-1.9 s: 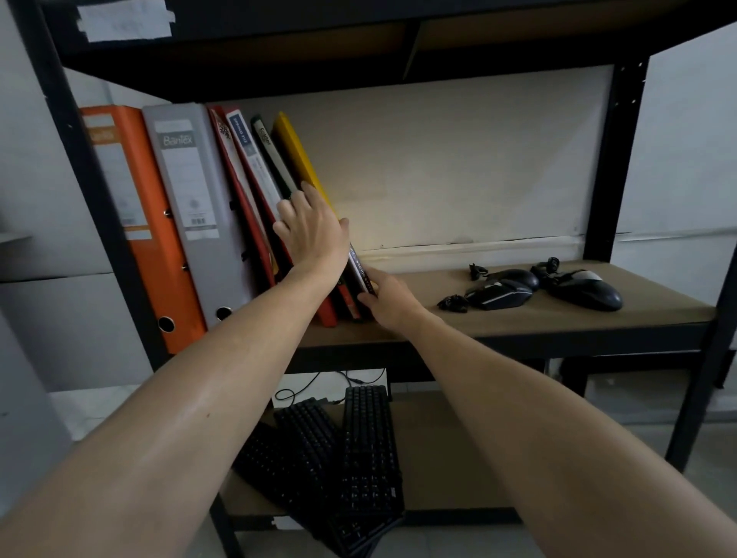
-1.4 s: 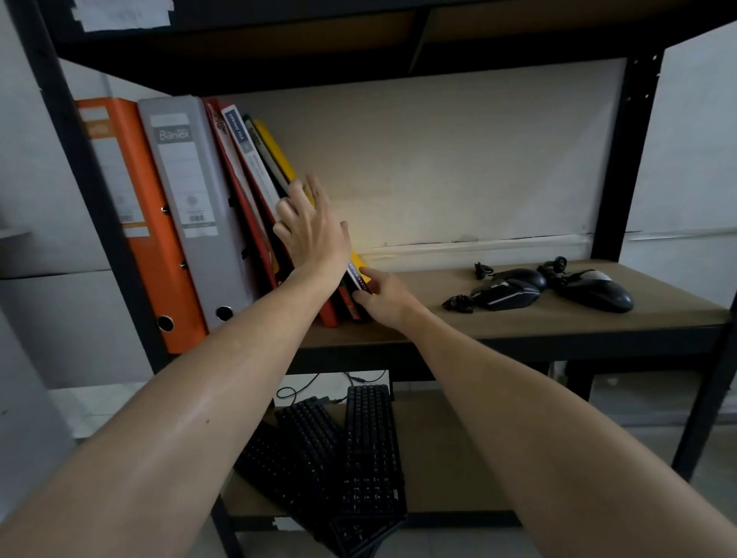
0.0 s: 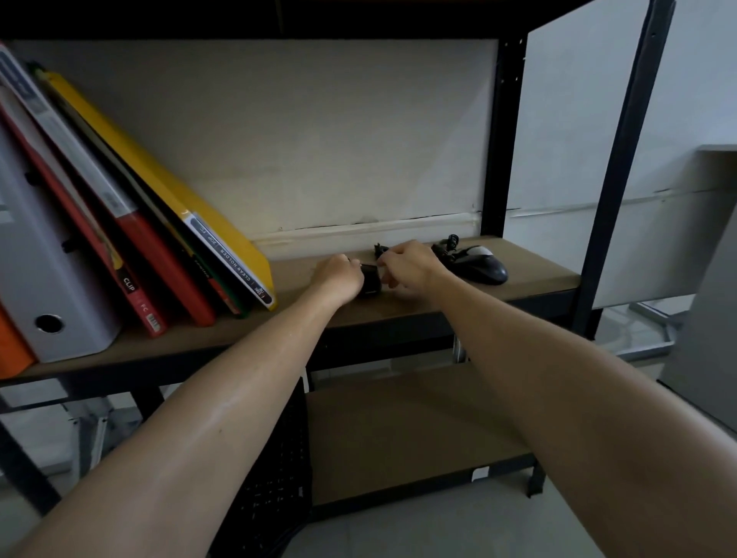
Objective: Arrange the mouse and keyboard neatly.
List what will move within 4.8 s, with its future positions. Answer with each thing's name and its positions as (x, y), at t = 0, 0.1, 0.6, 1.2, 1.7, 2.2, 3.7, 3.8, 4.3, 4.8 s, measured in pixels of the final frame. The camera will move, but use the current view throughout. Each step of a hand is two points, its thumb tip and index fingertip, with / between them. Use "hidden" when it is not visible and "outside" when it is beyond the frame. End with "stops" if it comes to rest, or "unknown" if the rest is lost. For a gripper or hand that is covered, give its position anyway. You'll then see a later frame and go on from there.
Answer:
black mouse with silver stripes: (366, 280) (363, 279) (360, 275) (352, 303) (354, 307) (363, 373) (381, 415) (382, 426) (383, 429) (385, 415)
small plain black mouse: (405, 261) (405, 261) (402, 263) (403, 288) (404, 291) (428, 338) (405, 414) (406, 423) (407, 424) (407, 415)
left hand: (354, 258)/(351, 275) (372, 255)/(357, 280) (375, 265)/(352, 264) (381, 286)/(350, 282) (385, 283)/(349, 273) (393, 340)/(359, 330) (395, 418)/(381, 407) (397, 429)/(381, 417) (393, 434)/(377, 420) (393, 418)/(373, 404)
right hand: (388, 258)/(382, 272) (399, 255)/(387, 259) (396, 266)/(403, 251) (377, 282)/(394, 267) (386, 285)/(395, 277) (399, 335)/(410, 321) (401, 423)/(406, 400) (401, 433)/(407, 408) (405, 441)/(410, 409) (401, 431)/(410, 404)

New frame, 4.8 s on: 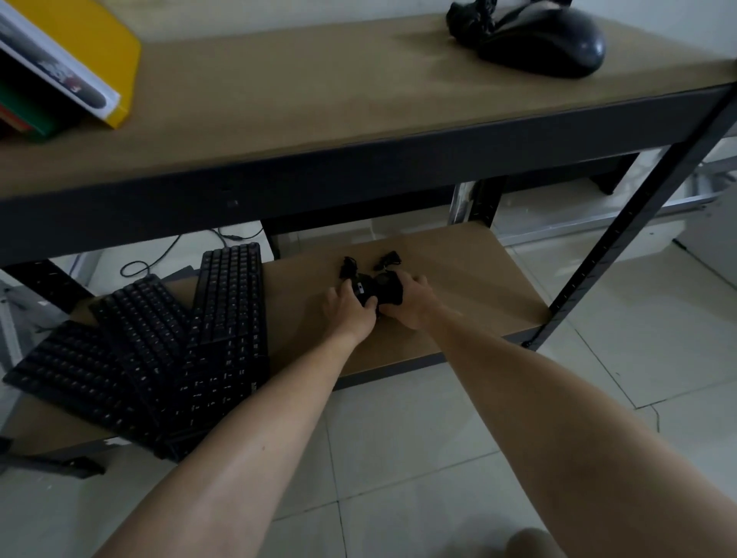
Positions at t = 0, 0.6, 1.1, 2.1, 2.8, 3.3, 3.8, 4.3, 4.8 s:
black mouse with grey label: (532, 11) (532, 11) hidden hidden (453, 73) (427, 17) (408, 54) (368, 62) (379, 70)
large black mouse: (545, 44) (545, 44) (523, 52) (485, 67) hidden hidden (501, 62) (507, 78) (567, 150)
left hand: (373, 295)/(348, 277) (389, 285)/(379, 280) (444, 54)/(441, 102) (435, 9)/(435, 41) (414, 30)/(371, 47) outside (413, 52)/(395, 60) (391, 62)/(353, 55) (400, 65)/(371, 75)
right hand: (382, 309)/(395, 275) (412, 271)/(411, 254) (524, 65)/(502, 94) outside/(499, 24) (457, 3)/(443, 27) outside (466, 1)/(513, 25) (468, 63)/(508, 62) (531, 120)/(571, 109)

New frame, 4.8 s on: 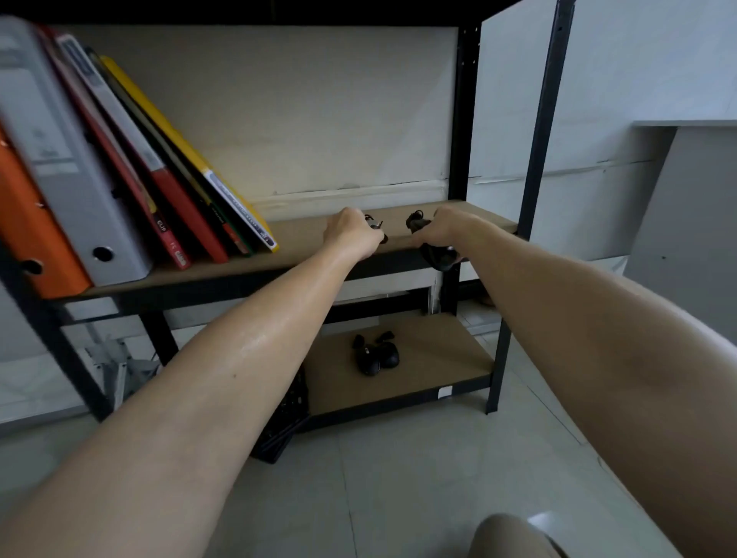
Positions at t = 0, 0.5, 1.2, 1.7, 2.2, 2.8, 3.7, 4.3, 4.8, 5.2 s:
black mouse with silver stripes: (367, 360) (367, 360) (367, 360) (367, 360) (367, 360) (368, 353) (395, 346) stops
black mouse with grey label: (371, 232) (369, 305) (395, 330) (410, 344) (409, 357) (432, 345) stops
large black mouse: (438, 254) (434, 317) (429, 342) (435, 336) (429, 352) (422, 343) (446, 339) stops
black Acer keyboard: (294, 403) (294, 403) (294, 403) (294, 403) (294, 403) (294, 403) (294, 403) (294, 403) (294, 403) (285, 380)
black keyboard: hidden hidden (230, 377) (230, 377) (230, 377) (230, 377) (230, 377) (230, 377) (230, 377) (241, 392)
left hand: (375, 232)/(368, 234) (384, 300)/(368, 304) (402, 325)/(390, 315) (417, 341)/(406, 335) (412, 353)/(409, 348) (370, 345)/(363, 341) (398, 339)/(392, 338) (372, 324)/(361, 320) (258, 355)/(249, 360) (229, 377)/(208, 389)
right hand: (414, 245)/(431, 242) (408, 316)/(425, 308) (413, 335)/(431, 320) (421, 342)/(436, 327) (420, 352)/(436, 344) (419, 345)/(427, 336) (449, 339)/(452, 329) (395, 320)/(402, 313) (297, 349)/(308, 359) (285, 355)/(296, 369)

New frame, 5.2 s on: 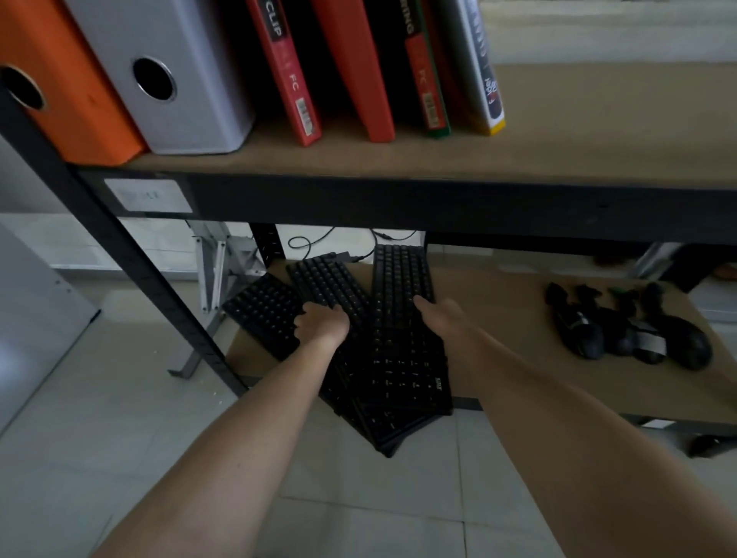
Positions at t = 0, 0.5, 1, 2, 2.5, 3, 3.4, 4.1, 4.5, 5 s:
black Acer keyboard: (408, 328) (387, 314) (374, 318) (387, 326) (387, 329) (373, 322) (371, 326) (376, 325) (361, 309) (376, 302)
black keyboard: (349, 328) (342, 323) (351, 338) (358, 347) (387, 347) (371, 338) (366, 337) (368, 334) (358, 324) (372, 325)
black keyboard: (288, 328) (288, 328) (288, 328) (288, 328) (315, 342) (330, 334) (346, 349) (360, 343) (357, 337) (371, 336)
left hand: (337, 307)/(310, 312) (334, 306)/(331, 310) (345, 285)/(342, 293) (345, 284)/(355, 294) (330, 329)/(295, 350) (342, 306)/(326, 300) (334, 278)/(355, 296) (340, 289)/(356, 301) (329, 289)/(331, 315) (338, 303)/(352, 345)
right hand: (415, 296)/(423, 314) (395, 293)/(401, 289) (378, 290)/(392, 311) (377, 303)/(389, 317) (376, 305)/(387, 318) (369, 301)/(378, 311) (367, 303)/(375, 309) (383, 319)/(395, 319) (382, 329)/(396, 286) (422, 345)/(399, 288)

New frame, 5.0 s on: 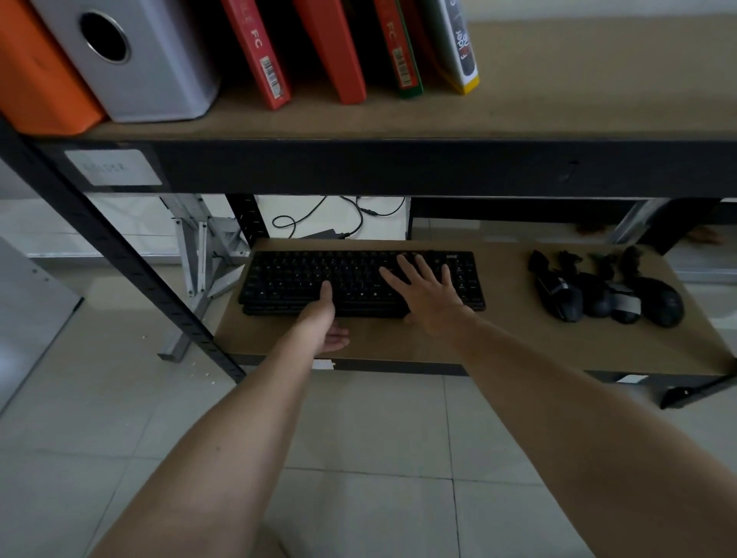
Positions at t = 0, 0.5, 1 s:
left hand: (324, 280)/(341, 320) (322, 323)/(329, 289) (329, 301)/(338, 270)
right hand: (409, 317)/(385, 263) (408, 317)/(399, 268) (420, 302)/(407, 256)

